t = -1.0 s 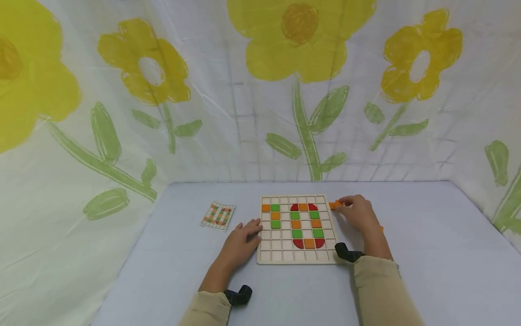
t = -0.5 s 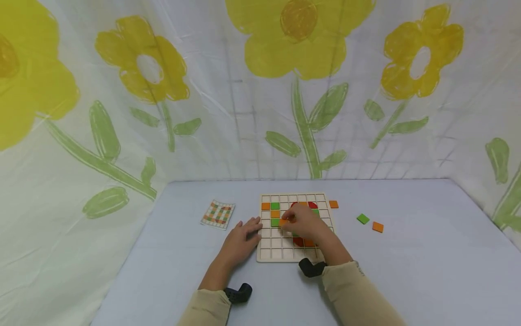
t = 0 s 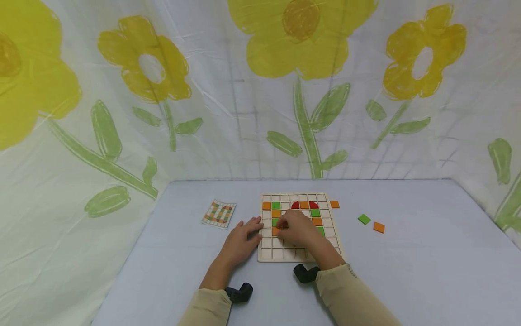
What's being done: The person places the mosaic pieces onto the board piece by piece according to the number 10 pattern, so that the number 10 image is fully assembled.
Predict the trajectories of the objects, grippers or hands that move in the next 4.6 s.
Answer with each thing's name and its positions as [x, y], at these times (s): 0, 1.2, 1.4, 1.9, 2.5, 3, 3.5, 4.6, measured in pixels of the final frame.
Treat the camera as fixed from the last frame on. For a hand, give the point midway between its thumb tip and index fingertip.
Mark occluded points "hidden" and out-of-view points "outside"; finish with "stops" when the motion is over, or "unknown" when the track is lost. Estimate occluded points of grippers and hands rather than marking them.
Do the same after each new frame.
green square mosaic tile: [364, 219] hidden hidden [352, 216] [343, 212] [342, 210] [287, 228] [277, 242]
right hand: [273, 232] [346, 212] [341, 211] [352, 214] [342, 214] [341, 213] [287, 229] [315, 202]

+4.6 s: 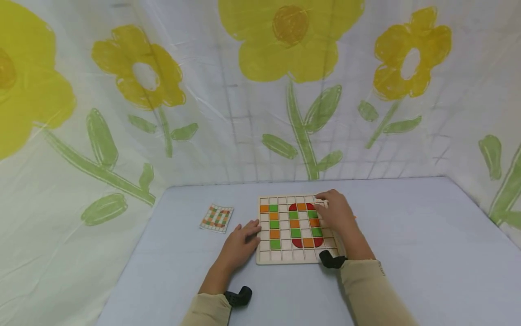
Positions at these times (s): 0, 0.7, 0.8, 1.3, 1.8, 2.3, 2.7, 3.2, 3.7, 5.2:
orange square mosaic tile: hidden [334, 210] [334, 210] [330, 206] [287, 236] [285, 243] [286, 244] [286, 244] [286, 244] hidden
right hand: [311, 203] [331, 209] [331, 210] [325, 207] [283, 238] [282, 245] [316, 219] [345, 219] [339, 217] unknown

